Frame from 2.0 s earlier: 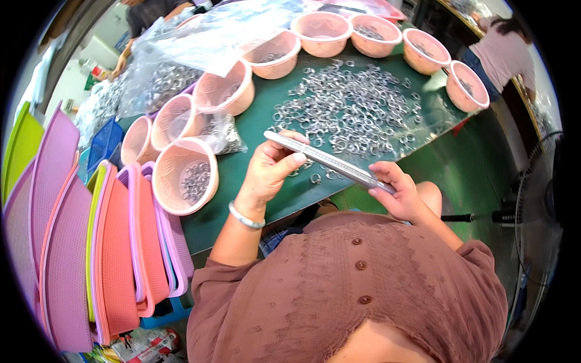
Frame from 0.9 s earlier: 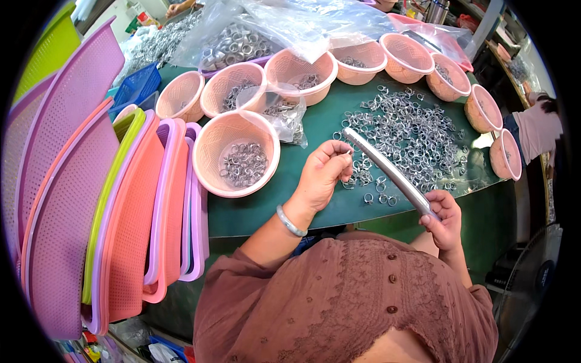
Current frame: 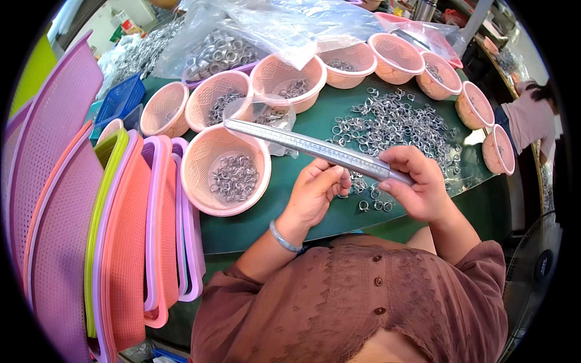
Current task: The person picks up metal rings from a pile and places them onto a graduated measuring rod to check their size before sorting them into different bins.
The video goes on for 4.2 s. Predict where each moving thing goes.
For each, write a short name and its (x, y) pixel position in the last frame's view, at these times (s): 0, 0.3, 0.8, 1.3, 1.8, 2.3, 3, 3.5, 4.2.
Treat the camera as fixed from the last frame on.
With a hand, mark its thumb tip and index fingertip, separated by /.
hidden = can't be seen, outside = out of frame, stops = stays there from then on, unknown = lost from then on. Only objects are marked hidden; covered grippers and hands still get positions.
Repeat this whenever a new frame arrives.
graduated metal ring-sizing rod: (320, 148) (381, 117) (389, 158) (389, 189) (372, 188) (370, 188) (395, 178) (409, 174) (408, 175)
silver metal ring: (345, 170) (343, 166) (333, 158) (331, 158) (346, 173) (346, 174) (318, 171) hidden hidden
left hand: (337, 169)/(347, 162) (337, 169)/(348, 156) (328, 163)/(338, 150) (325, 164)/(334, 148) (343, 181)/(350, 164) (345, 182)/(350, 165) (318, 159)/(321, 148) (277, 88)/(280, 83) (277, 92)/(275, 87)
right hand: (384, 184)/(386, 157) (422, 171)/(424, 149) (428, 201)/(429, 180) (428, 220)/(430, 203) (408, 218)/(411, 201) (405, 218)/(408, 200) (425, 217)/(428, 197) (436, 215)/(439, 196) (435, 215)/(439, 197)

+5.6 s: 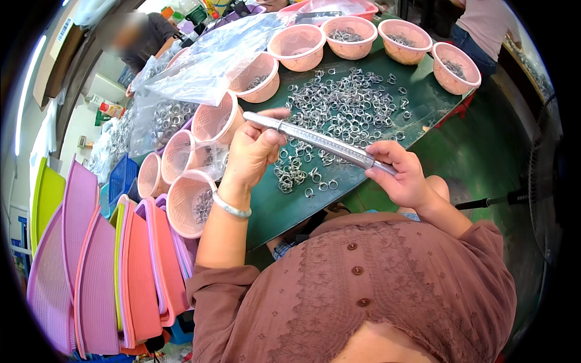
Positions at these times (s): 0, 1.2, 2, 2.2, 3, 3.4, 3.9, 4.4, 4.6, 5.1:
graduated metal ring-sizing rod: (320, 141) (315, 148) (328, 150) (332, 142) (363, 127) (363, 127) (362, 124) (348, 104) (351, 103) (351, 109)
silver metal ring: (280, 126) (282, 140) (214, 116) hidden hidden hidden hidden hidden hidden hidden
silver metal ring: hidden hidden hidden hidden hidden hidden (264, 76) (274, 63) (294, 68) (322, 89)
left hand: (279, 131)/(284, 120) (281, 149)/(283, 131) (213, 114)/(216, 115) (220, 108)/(215, 97) (252, 79)/(254, 80) (251, 83)/(252, 83) (263, 74)/(262, 75) (261, 59)/(282, 55) (288, 72)/(302, 64) (323, 100)/(331, 79)
right hand: (371, 171)/(370, 152) (365, 173)/(364, 153) (374, 175)/(370, 155) (378, 169)/(375, 149) (402, 164)/(403, 143) (402, 164)/(403, 144) (402, 161)/(402, 142) (392, 146)/(394, 125) (391, 148)/(394, 126) (391, 153)/(396, 133)

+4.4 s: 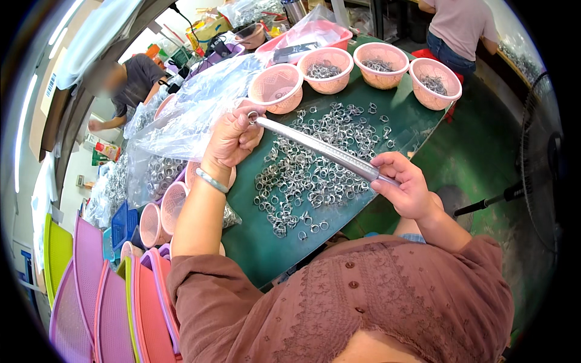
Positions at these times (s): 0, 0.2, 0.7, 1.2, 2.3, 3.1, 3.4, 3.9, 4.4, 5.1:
graduated metal ring-sizing rod: (328, 151) (330, 151) (331, 157) (344, 159) (333, 179) (322, 192) (320, 192) (315, 192) (313, 193) (320, 188)
silver metal ring: (253, 118) (272, 123) (300, 143) (246, 122) hidden hidden hidden hidden hidden hidden
silver metal ring: hidden hidden hidden hidden (268, 166) (263, 174) (261, 175) (285, 182) (286, 187) (261, 175)
left hand: (240, 116)/(260, 107) (266, 129)/(280, 117) (302, 154)/(308, 131) (243, 113)/(245, 117) (266, 167)/(267, 166) (262, 181)/(260, 169) (261, 180)/(259, 163) (279, 187)/(283, 174) (284, 194)/(286, 179) (260, 174)/(265, 170)
right hand: (375, 185)/(374, 164) (374, 188)/(375, 166) (375, 190)/(377, 171) (381, 192)/(382, 174) (371, 206)/(370, 190) (360, 214)/(359, 199) (359, 213)/(357, 197) (355, 213)/(354, 197) (356, 213)/(354, 196) (360, 212)/(357, 195)

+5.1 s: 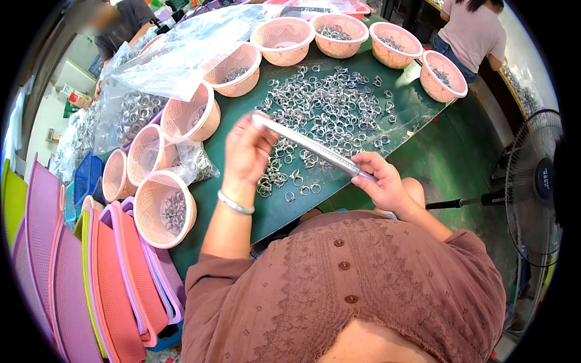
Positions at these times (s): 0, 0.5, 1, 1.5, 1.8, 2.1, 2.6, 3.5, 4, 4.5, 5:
graduated metal ring-sizing rod: (316, 147) (334, 136) (336, 137) (331, 144) (329, 148) (328, 143) (327, 144) (315, 182) (328, 153) (329, 151) (332, 149)
silver metal ring: hidden hidden (272, 109) (267, 110) (274, 112) (282, 116) (284, 119) (189, 188) (140, 221) (137, 225) (146, 223)
left hand: (255, 120)/(260, 116) (253, 83)/(250, 75) (271, 113)/(269, 115) (261, 104)/(263, 111) (272, 106)/(276, 108) (279, 117)/(289, 109) (282, 124)/(286, 109) (190, 192)/(183, 178) (143, 219)/(136, 212) (142, 226)/(135, 215) (145, 225)/(145, 213)
right hand: (355, 180)/(355, 161) (368, 174)/(369, 157) (369, 174)/(370, 158) (364, 177)/(366, 161) (361, 178)/(362, 161) (362, 175)/(363, 159) (363, 178)/(365, 160) (364, 201)/(361, 180) (370, 190)/(369, 168) stops

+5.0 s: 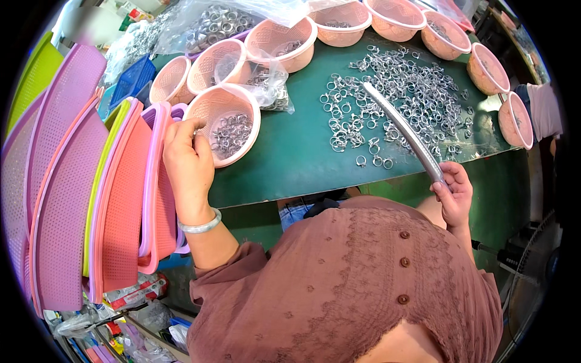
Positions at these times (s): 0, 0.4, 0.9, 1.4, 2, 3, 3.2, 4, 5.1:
graduated metal ring-sizing rod: (413, 134) (411, 133) (407, 135) (406, 138) (398, 151) (408, 146) (416, 146) (468, 152) (447, 144)
silver metal ring: hidden hidden hidden (337, 146) (345, 104) (408, 144) (416, 145) (439, 4) hidden
left hand: (194, 135)/(198, 122) (193, 135)/(198, 120) (300, 137)/(303, 125) (339, 150)/(336, 142) (339, 99)/(349, 94) (409, 155)/(411, 135) (418, 155)/(419, 135) (442, 8)/(438, 11) (398, 92)/(393, 87)
right hand: (435, 185)/(440, 165) (436, 183)/(441, 164) (433, 184)/(437, 165) (431, 185)/(437, 165) (428, 190)/(433, 172) (432, 190)/(440, 173) (437, 191)/(446, 175) (468, 199)/(476, 186) (456, 193)/(462, 179)

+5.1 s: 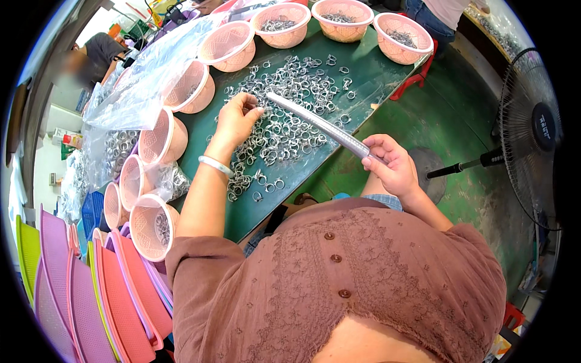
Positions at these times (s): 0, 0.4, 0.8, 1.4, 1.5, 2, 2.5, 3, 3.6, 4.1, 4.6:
graduated metal ring-sizing rod: (327, 126) (325, 130) (314, 140) (289, 151) (289, 151) (290, 143) (305, 125) (303, 131) (296, 139) stops
silver metal ring: (261, 105) (259, 109) (250, 114) (257, 144) (256, 144) (232, 129) hidden hidden hidden hidden hidden
silver metal ring: hidden hidden hidden hidden hidden hidden hidden (240, 121) (226, 116) (232, 119) (239, 123)
left hand: (264, 112)/(259, 111) (257, 111)/(258, 111) (244, 112)/(256, 110) (258, 150)/(264, 134) (258, 151)/(263, 135) (232, 130)/(235, 123) (190, 90)/(182, 78) (238, 124)/(236, 121) (221, 121)/(228, 111) (226, 124)/(234, 116) (233, 123)/(242, 117)
right hand: (366, 161)/(365, 144) (364, 163)/(362, 145) (353, 168)/(352, 150) (339, 175)/(337, 156) (338, 175)/(335, 156) (336, 171)/(333, 150) (347, 160)/(346, 140) (344, 162)/(342, 143) (340, 167)/(337, 149) stops

